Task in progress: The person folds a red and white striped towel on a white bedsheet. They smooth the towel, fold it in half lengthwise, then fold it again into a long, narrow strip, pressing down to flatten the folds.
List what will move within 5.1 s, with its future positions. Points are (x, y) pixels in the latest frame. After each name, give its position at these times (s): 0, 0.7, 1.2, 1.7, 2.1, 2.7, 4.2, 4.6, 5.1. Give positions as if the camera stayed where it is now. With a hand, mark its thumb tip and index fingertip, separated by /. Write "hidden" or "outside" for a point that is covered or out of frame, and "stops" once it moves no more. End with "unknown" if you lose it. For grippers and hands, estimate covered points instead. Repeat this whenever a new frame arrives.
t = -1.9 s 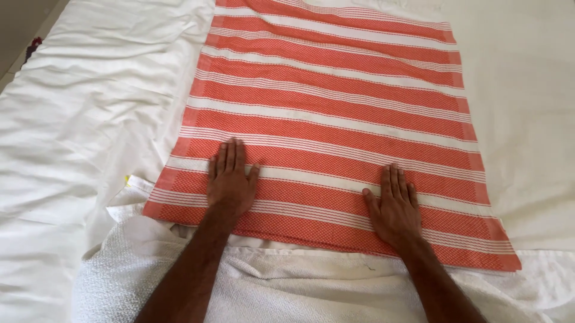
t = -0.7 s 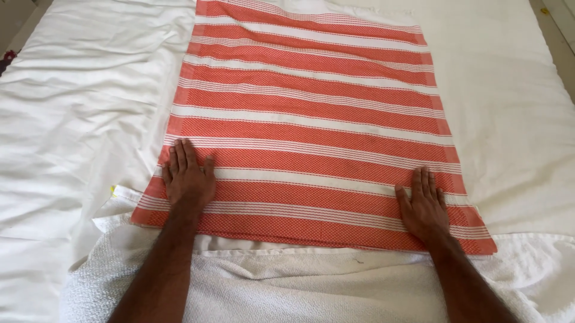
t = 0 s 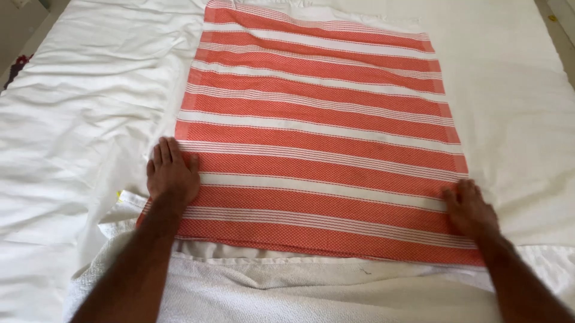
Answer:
red and white striped towel: (321, 130) (318, 136) (313, 136) (309, 156) (302, 155) stops
left hand: (193, 155)/(167, 138) (149, 137)/(151, 142) (124, 169)/(121, 175) (137, 206)/(110, 206) (203, 200)/(193, 172) (190, 192)/(150, 173) (226, 202)/(190, 177) (251, 198)/(243, 170) (235, 193)/(212, 167)
right hand: (444, 188)/(462, 180) (488, 182)/(487, 183) (509, 220)/(508, 220) (498, 249)/(501, 256) (404, 210)/(418, 192) (354, 227)/(380, 201) (320, 219)/(355, 199) (258, 202)/(263, 177) (263, 212)/(286, 182)

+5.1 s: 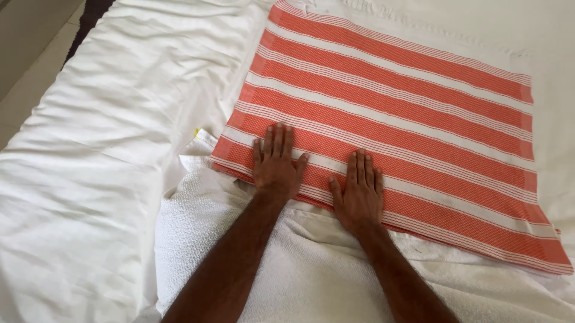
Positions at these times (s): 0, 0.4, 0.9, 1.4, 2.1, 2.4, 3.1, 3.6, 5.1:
left hand: (307, 154)/(288, 126) (307, 147)/(302, 123) (292, 141)/(273, 116) (268, 130)/(235, 113) (305, 150)/(285, 124) (293, 145)/(269, 121) (326, 161)/(313, 131) (310, 150)/(291, 123) (292, 139)/(261, 117)
right hand: (330, 177)/(355, 153) (318, 158)/(329, 136) (316, 169)/(340, 144) (327, 177)/(355, 155) (357, 178)/(380, 155) (361, 183)/(388, 161) (386, 186)/(409, 162) (401, 188)/(429, 169) (441, 196)/(477, 183)

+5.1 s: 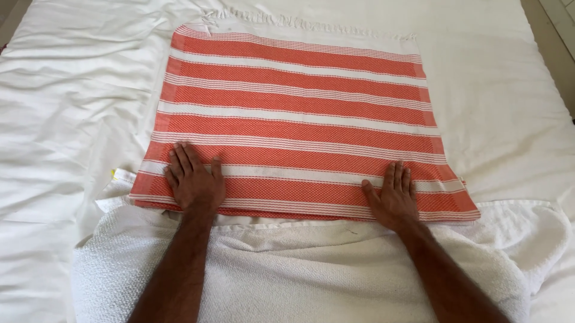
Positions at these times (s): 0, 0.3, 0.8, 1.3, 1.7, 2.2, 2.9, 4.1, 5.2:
left hand: (218, 157)/(184, 142) (210, 154)/(189, 135) (198, 157)/(169, 143) (191, 156)/(156, 147) (193, 153)/(156, 141) (192, 150)/(163, 132) (236, 163)/(221, 138) (266, 176)/(260, 149) (300, 183)/(297, 157)
right hand: (366, 181)/(395, 162) (380, 176)/(400, 157) (393, 177)/(419, 162) (409, 177)/(440, 170) (414, 175)/(451, 168) (413, 173)/(438, 161) (368, 176)/(387, 152) (346, 181)/(359, 154) (312, 186)/(312, 159)

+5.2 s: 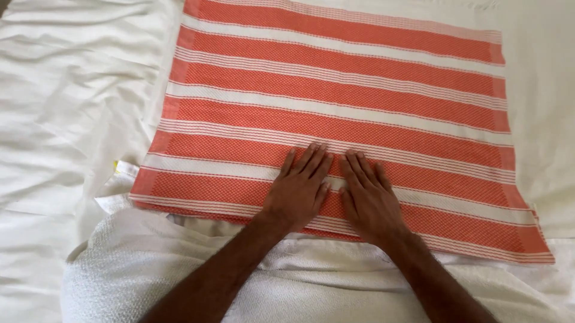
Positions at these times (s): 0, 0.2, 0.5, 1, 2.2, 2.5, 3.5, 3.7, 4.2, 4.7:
left hand: (330, 184)/(328, 154) (330, 181)/(330, 150) (322, 176)/(318, 142) (293, 173)/(279, 140) (295, 166)/(283, 136) (271, 157)/(250, 129) (256, 148)/(238, 123) (251, 148)/(231, 123) (240, 142)/(212, 115) (217, 136)/(189, 112)
right hand: (343, 188)/(346, 157) (335, 185)/(341, 154) (341, 179)/(357, 146) (356, 186)/(379, 158) (361, 187)/(377, 162) (369, 186)/(388, 162) (399, 173)/(424, 154) (405, 175)/(432, 158) (420, 169)/(447, 155) (439, 173)/(470, 157)

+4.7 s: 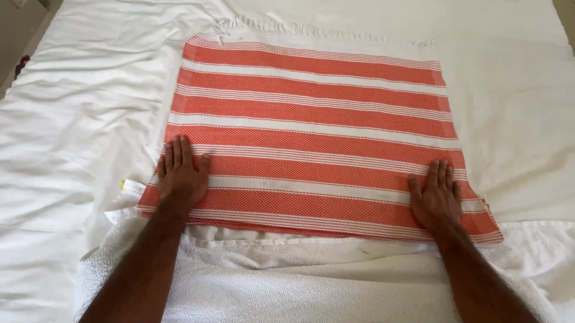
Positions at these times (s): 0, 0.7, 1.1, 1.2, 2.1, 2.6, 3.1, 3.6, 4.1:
red and white striped towel: (314, 134) (314, 134) (314, 134) (314, 136) (312, 143) (310, 160) stops
left hand: (207, 155)/(181, 136) (201, 159)/(168, 144) (196, 159)/(165, 136) (185, 150)/(163, 137) (134, 144)/(137, 148) (133, 182)/(126, 182) (141, 183)/(124, 168) (218, 201)/(187, 165) (193, 174)/(152, 162)
right hand: (411, 175)/(437, 159) (433, 181)/(465, 174) (465, 170)/(487, 166) (461, 171)/(476, 164) (508, 174)/(502, 172) (518, 213)/(513, 216) (506, 217)/(513, 218) (391, 202)/(424, 183) (423, 196)/(463, 192)

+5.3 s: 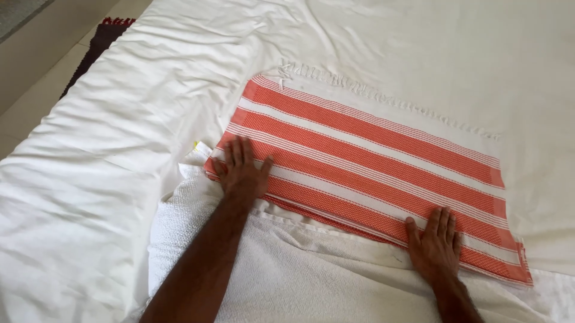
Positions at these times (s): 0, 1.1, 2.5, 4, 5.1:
left hand: (274, 157)/(246, 137) (292, 161)/(274, 137) (333, 183)/(330, 157) (328, 182)/(321, 155) (298, 161)/(282, 137)
right hand: (409, 217)/(440, 207) (320, 189)/(345, 166) (343, 191)/(357, 171) (379, 211)/(404, 191) (420, 210)/(448, 197)

